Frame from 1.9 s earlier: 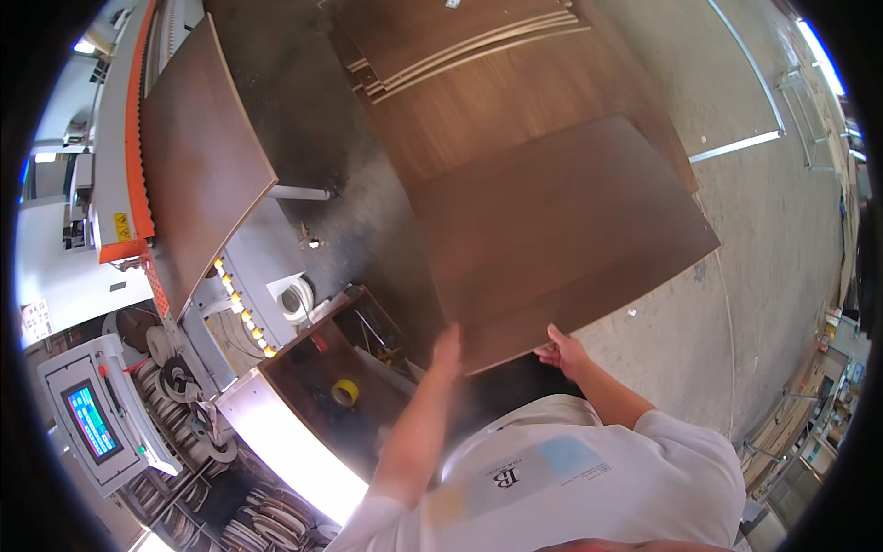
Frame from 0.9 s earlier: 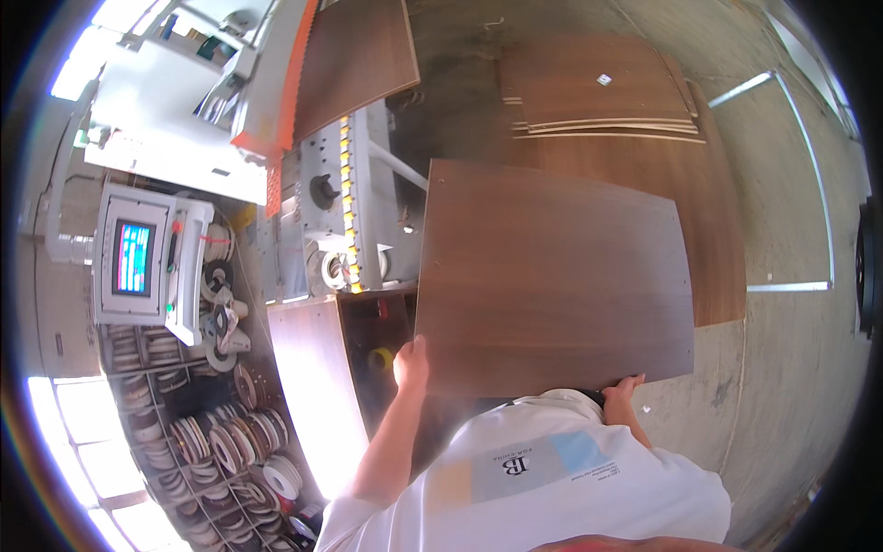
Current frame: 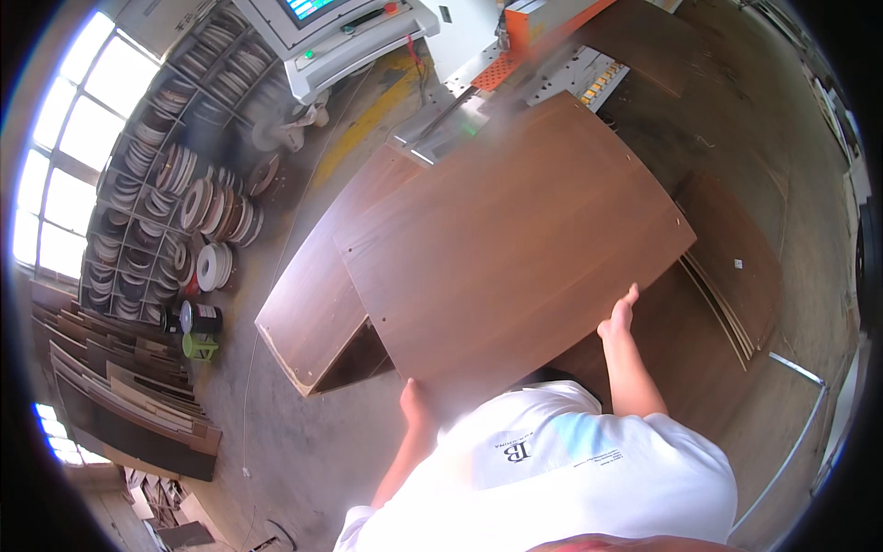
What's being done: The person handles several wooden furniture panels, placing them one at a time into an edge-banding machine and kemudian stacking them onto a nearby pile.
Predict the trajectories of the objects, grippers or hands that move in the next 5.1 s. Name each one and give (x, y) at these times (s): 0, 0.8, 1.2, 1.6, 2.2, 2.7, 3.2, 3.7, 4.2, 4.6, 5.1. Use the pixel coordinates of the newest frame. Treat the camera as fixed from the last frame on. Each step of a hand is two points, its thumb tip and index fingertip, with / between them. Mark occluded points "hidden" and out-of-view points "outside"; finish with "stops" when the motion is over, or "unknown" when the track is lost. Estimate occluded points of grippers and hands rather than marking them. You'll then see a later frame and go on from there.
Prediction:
large rectangular brown wooden panel: (510, 248) (487, 228) (495, 227) (496, 225) (515, 206) (540, 175) (577, 136) stops
left hand: (412, 380)/(426, 378) (466, 377)/(464, 373) (452, 375)/(460, 378) (426, 390)/(441, 394) (437, 411)/(432, 401) (440, 375)/(437, 374) (442, 353)/(443, 356) (435, 355)/(445, 351) (474, 350)/(475, 355) (507, 312)/(504, 311) (532, 289)/(532, 286)
right hand: (634, 282)/(612, 275) (538, 301)/(539, 302) (540, 296)/(543, 295) (541, 295)/(541, 296) (571, 256)/(570, 264) (612, 223)/(604, 227) (536, 346)/(542, 348) (539, 319)/(545, 329) (592, 286)/(593, 295) (634, 269)/(638, 268) (673, 245)/(682, 235)

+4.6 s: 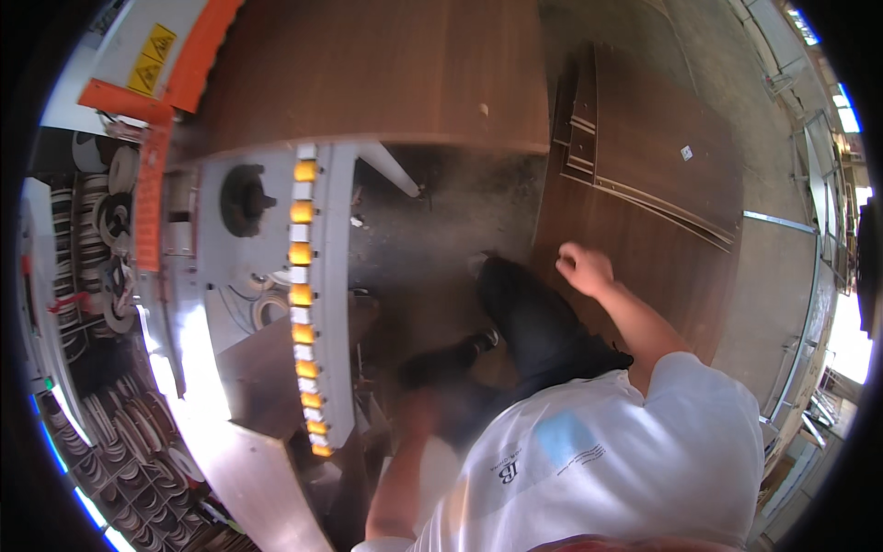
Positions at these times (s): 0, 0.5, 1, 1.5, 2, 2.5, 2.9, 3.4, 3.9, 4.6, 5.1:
wide notched brown panel with label: (672, 138) (672, 138) (672, 138) (682, 139) (665, 150) (667, 167) (672, 166) (679, 183) (691, 177) (701, 155) (710, 151)
narrow notched plain brown panel: (584, 103) (584, 103) (584, 103) (590, 97) (600, 166) (638, 245) (649, 256) (637, 256) (650, 263) (666, 249) (676, 246)
narrow notched brown panel with label: (581, 145) (581, 145) (581, 145) (579, 144) (617, 234) (621, 251) (633, 267) stops
narrow brown wooden panel: hidden (573, 161) (573, 161) (561, 160) (586, 227) (615, 263) (631, 274) (641, 290) stops
left hand: (435, 402)/(429, 398) (443, 364)/(440, 362) (441, 371)/(441, 376) (426, 359)/(425, 353) (431, 354)/(429, 349) (441, 351)/(436, 345) (444, 358)/(441, 356) (449, 356)/(447, 355) stops
right hand: (560, 264)/(565, 255) (594, 178)/(600, 157) (592, 179)/(598, 176) (581, 159)/(576, 164) (629, 249)/(624, 251) (679, 288)/(681, 292) (683, 280)/(687, 287) (620, 230)/(634, 209) (635, 231)/(644, 207) (645, 222)/(658, 195) (660, 221)/(673, 197)

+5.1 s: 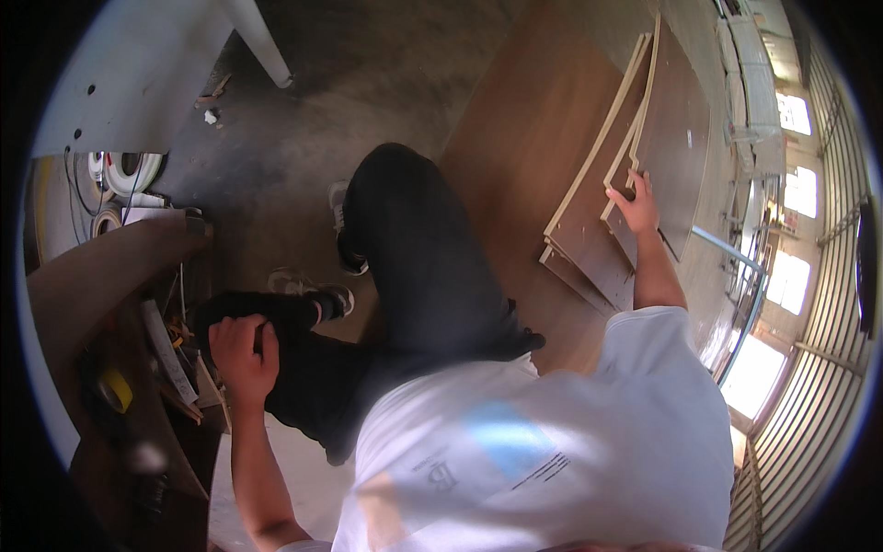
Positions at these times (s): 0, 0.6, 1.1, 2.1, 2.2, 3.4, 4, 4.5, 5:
wide notched brown panel with label: (679, 141) (672, 150) (667, 142) (653, 180) (652, 182) (660, 194) (670, 185) stops
narrow notched plain brown panel: (624, 228) (658, 246) (652, 261) (661, 281) (659, 282) (641, 338) (685, 324) stops
right hand: (610, 191)/(632, 169) (600, 209)/(628, 211) (615, 273)/(632, 266) (631, 271)/(619, 280) (630, 273)/(617, 281) (550, 293)/(526, 291) (568, 229)/(570, 225) (595, 206)/(613, 198) (568, 172)/(602, 164)

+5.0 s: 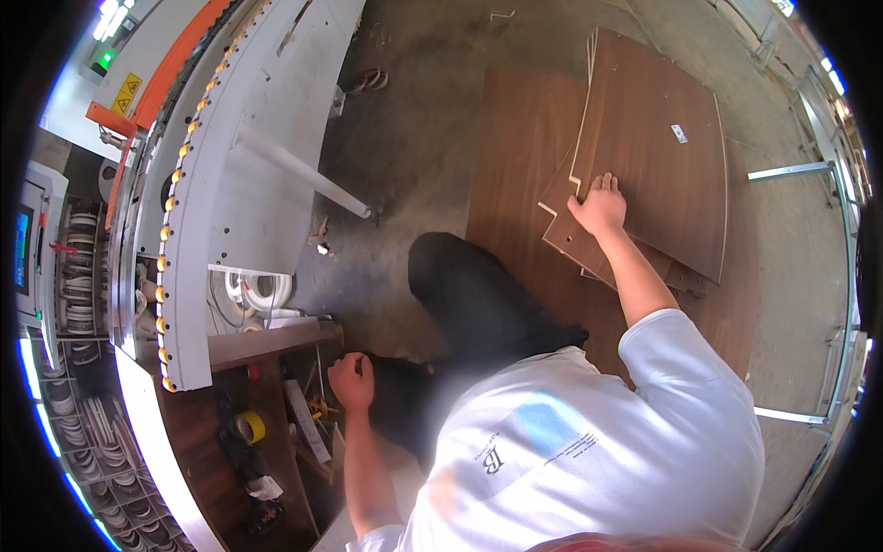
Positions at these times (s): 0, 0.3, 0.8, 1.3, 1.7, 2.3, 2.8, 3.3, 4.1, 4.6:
wide notched brown panel with label: (654, 149) (655, 163) (642, 152) (645, 152) (638, 157) (631, 184) (635, 183) (607, 230) (359, 224) (238, 342)
left hand: (365, 358)/(363, 360) (367, 354)/(364, 356) (367, 359)/(365, 360) (366, 364)/(363, 364) (443, 265)/(443, 260) (493, 217)/(498, 222) (496, 221)/(500, 225) (459, 322)/(468, 300) (335, 495)/(315, 447) outside/(303, 528)
right hand: (575, 196)/(603, 173) (604, 276)/(624, 242) (687, 220)/(693, 207) (545, 154)/(564, 133) (543, 192)/(554, 166) (665, 295)/(657, 301) (692, 285)/(685, 292) (693, 319)/(685, 306) (614, 216)/(578, 199) (375, 216)/(340, 219)

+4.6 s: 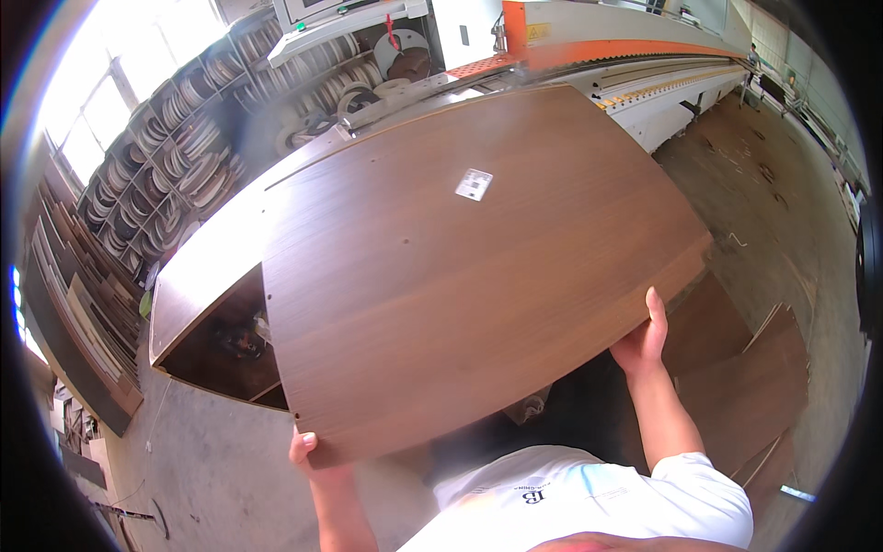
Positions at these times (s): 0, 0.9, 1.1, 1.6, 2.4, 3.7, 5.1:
wide notched brown panel with label: (462, 248) (441, 212) (456, 211) (521, 175) (666, 67) stops
narrow notched plain brown panel: (745, 393) (745, 393) (745, 393) (745, 393) (744, 403) (725, 421) (694, 412)
left hand: (307, 437)/(318, 395) (269, 384)/(283, 371) (290, 370)/(305, 355) (372, 282)/(390, 266) (475, 361)/(480, 357) (611, 390)/(615, 394) (546, 391)/(566, 377)
right hand: (656, 289)/(625, 269) (569, 249)/(551, 252) (588, 238)/(570, 239) (608, 276)/(610, 267) (685, 391)/(714, 395) (657, 461)/(683, 449) (678, 510)/(677, 492)

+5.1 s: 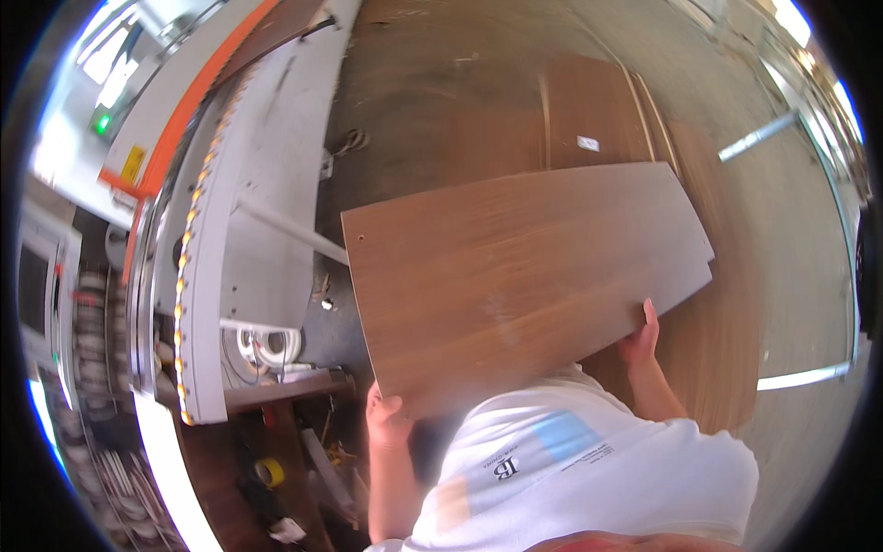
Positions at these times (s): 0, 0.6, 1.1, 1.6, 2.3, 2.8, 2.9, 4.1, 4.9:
narrow notched plain brown panel: (531, 276) (332, 346) (224, 431) (191, 437) (195, 410) (198, 363) (191, 366) (174, 224) (174, 224)
narrow notched brown panel with label: (590, 127) (590, 127) (590, 127) (590, 127) (590, 127) (590, 127) (590, 127) (593, 164) (579, 195)
left hand: (398, 402)/(405, 367) (338, 531)/(317, 494) outside outside outside/(260, 547) (223, 500)/(237, 484) (220, 492)/(235, 476) (369, 396)/(366, 396) (371, 397)/(368, 396)
right hand: (649, 300)/(630, 289) (538, 223)/(494, 223) (270, 322)/(258, 335) (211, 361)/(217, 349) (226, 360)/(196, 296) (218, 283)/(209, 228) (232, 283)/(221, 233) (580, 258)/(595, 228) (524, 239)/(515, 251)

